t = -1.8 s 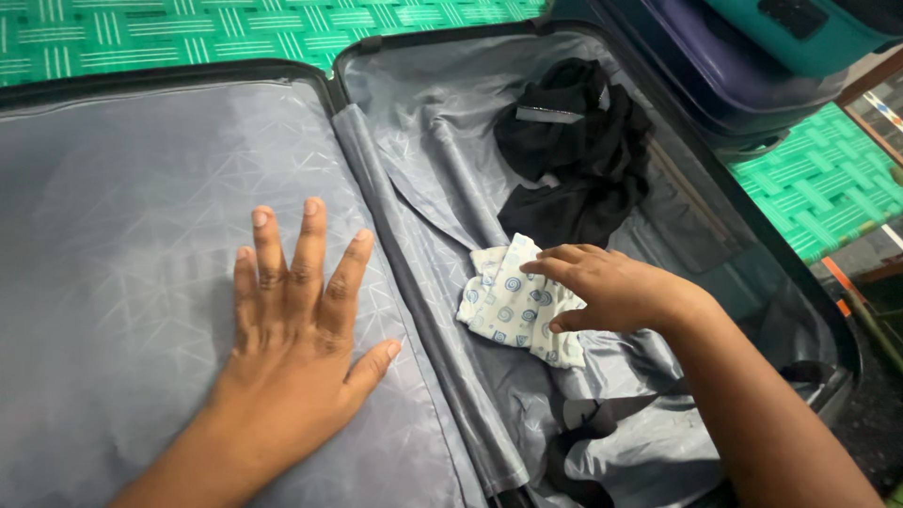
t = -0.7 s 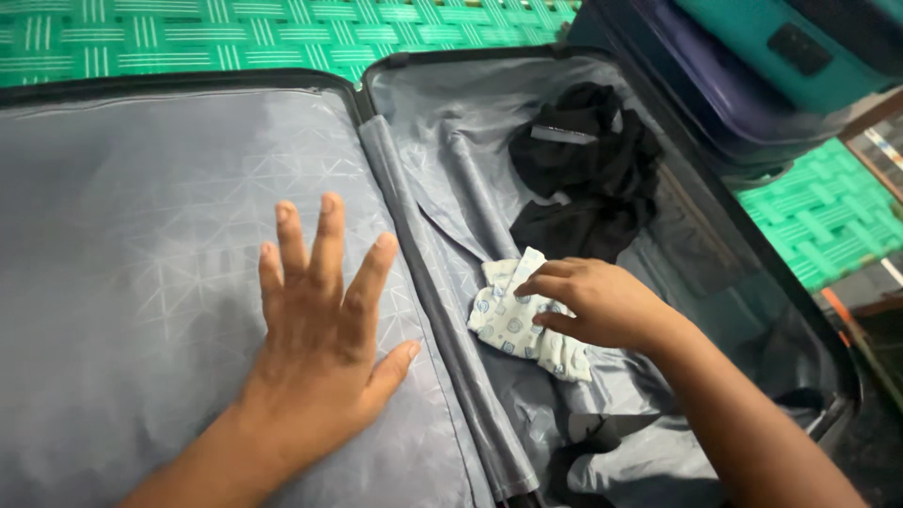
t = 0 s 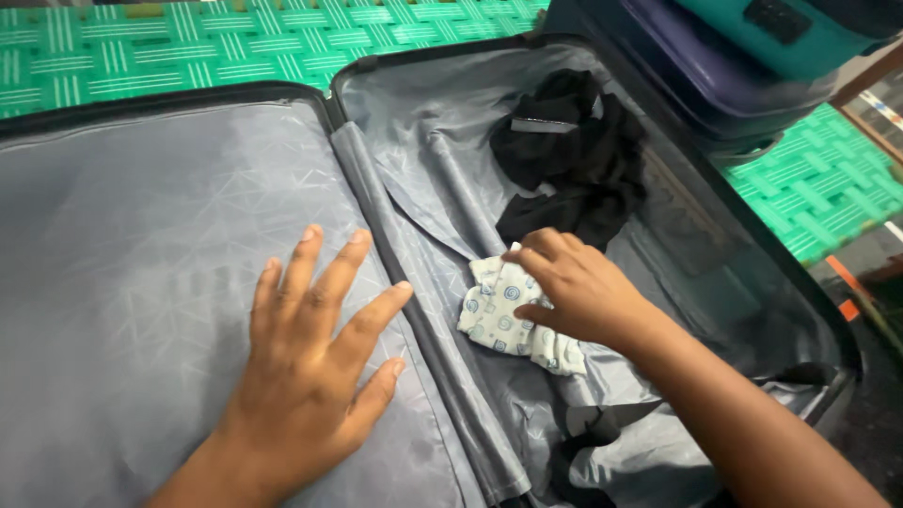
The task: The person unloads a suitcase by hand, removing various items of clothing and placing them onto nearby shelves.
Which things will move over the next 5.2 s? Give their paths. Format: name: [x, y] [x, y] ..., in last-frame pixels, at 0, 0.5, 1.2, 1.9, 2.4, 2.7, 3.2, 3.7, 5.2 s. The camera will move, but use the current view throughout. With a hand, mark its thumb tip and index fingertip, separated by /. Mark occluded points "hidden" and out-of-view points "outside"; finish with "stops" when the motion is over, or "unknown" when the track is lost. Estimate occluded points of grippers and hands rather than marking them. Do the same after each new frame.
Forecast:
white cloth with blue print: [514, 313] [508, 305] [501, 307] [498, 272] [530, 247] [474, 275] [408, 378] [400, 371] hidden
left hand: [397, 367]/[403, 289] [405, 366]/[415, 300] [417, 424]/[438, 398] [407, 424]/[417, 403] [407, 396]/[429, 337] [416, 393]/[388, 321] [388, 433]/[409, 408] [388, 430]/[403, 402] outside
right hand: [518, 314]/[505, 256] [522, 359]/[511, 282] [520, 359]/[491, 287] [530, 282]/[515, 264] [570, 232]/[553, 214] [513, 306]/[517, 276] [495, 363]/[491, 317] [462, 434]/[422, 360] outside

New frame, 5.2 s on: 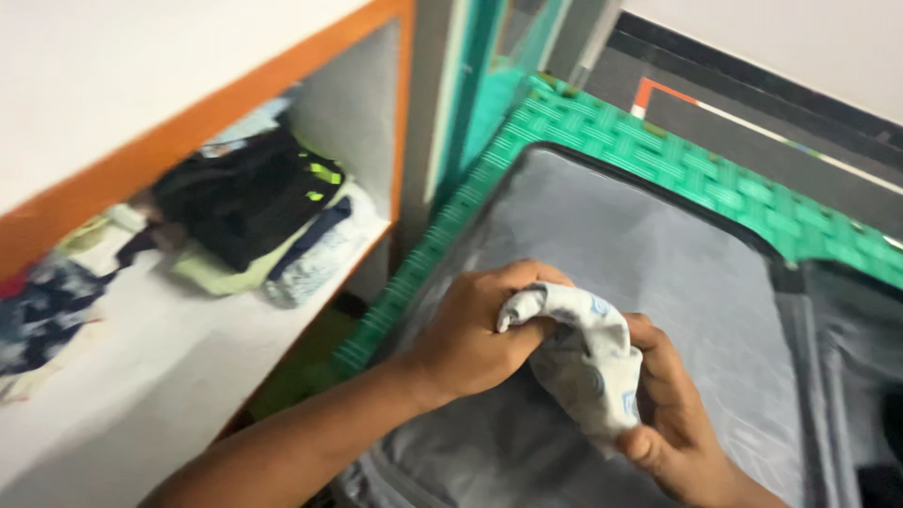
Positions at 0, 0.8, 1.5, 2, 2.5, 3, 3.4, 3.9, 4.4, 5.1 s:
white cloth with blue print: [581, 353] [426, 292] [287, 173] [292, 177] [275, 173] [288, 153] [272, 156] [272, 156] [272, 156] hidden
left hand: [555, 322]/[573, 299] [413, 356]/[390, 227] [272, 198]/[249, 168] [314, 209]/[262, 163] [301, 234]/[264, 181] [301, 193]/[279, 156] [319, 227]/[285, 171] [364, 240]/[317, 171] [611, 331]/[633, 224] [867, 488]/outside
right hand: [634, 436]/[603, 328] [448, 257]/[389, 249] [373, 323]/[361, 280] [362, 345]/[355, 298] [368, 343]/[356, 296] [365, 344]/[353, 301] [373, 354]/[363, 303] [454, 391]/[440, 365] [731, 478]/[715, 431] outside

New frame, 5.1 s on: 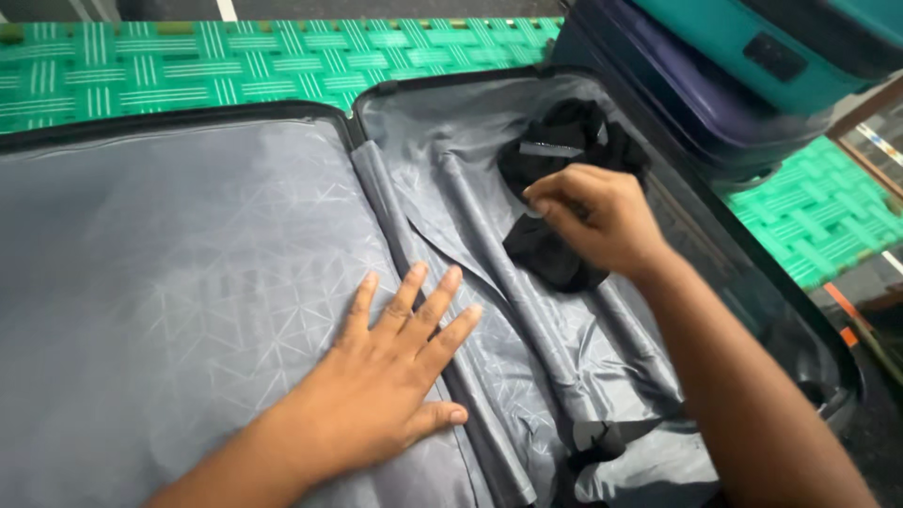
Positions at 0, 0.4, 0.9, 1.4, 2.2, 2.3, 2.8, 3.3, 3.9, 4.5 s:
black garment: [567, 169] [567, 169] [582, 182] [570, 166] [574, 191] [571, 196] [494, 408] [478, 340] [485, 330] [214, 460]
left hand: [469, 417]/[472, 306] [464, 400]/[469, 297] [454, 400]/[454, 296] [446, 401]/[445, 296] [450, 389]/[451, 289] [452, 389]/[451, 289] [456, 406]/[449, 288] [454, 405]/[451, 289] [455, 408]/[453, 292] [456, 406]/[404, 274]
right hand: [543, 208]/[538, 195] [621, 292]/[614, 200] [624, 263]/[610, 222] [607, 223]/[616, 136] [620, 230]/[622, 204] [626, 229]/[625, 199] [664, 286]/[628, 246] [496, 333]/[483, 285] [510, 372]/[484, 302] [523, 302]/[488, 273]

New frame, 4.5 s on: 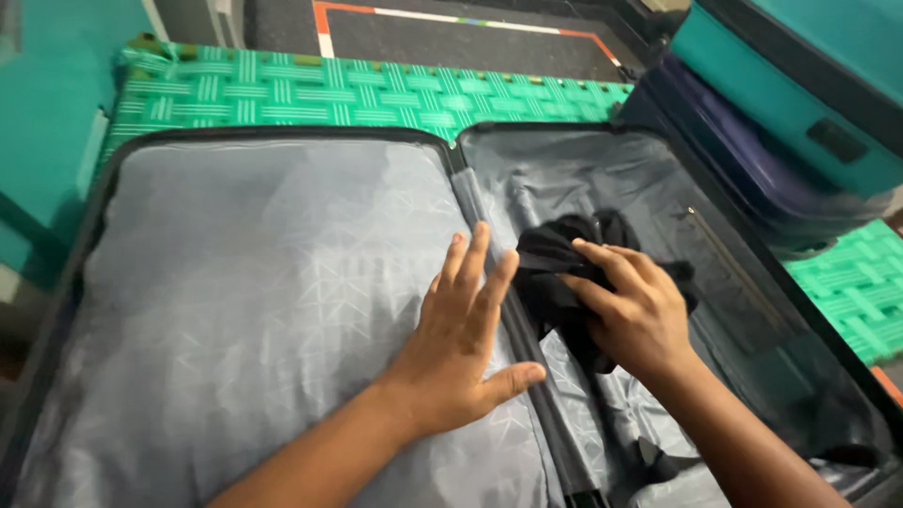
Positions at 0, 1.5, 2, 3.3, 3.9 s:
black garment: [586, 275] [328, 282] [308, 294] [80, 344] outside
left hand: [540, 381]/[517, 258] [296, 337]/[309, 249] [298, 326]/[295, 238] [55, 440]/outside outside
right hand: [591, 305]/[566, 274] [300, 331]/[304, 238] [317, 345]/[294, 241] [129, 389]/[142, 308] outside

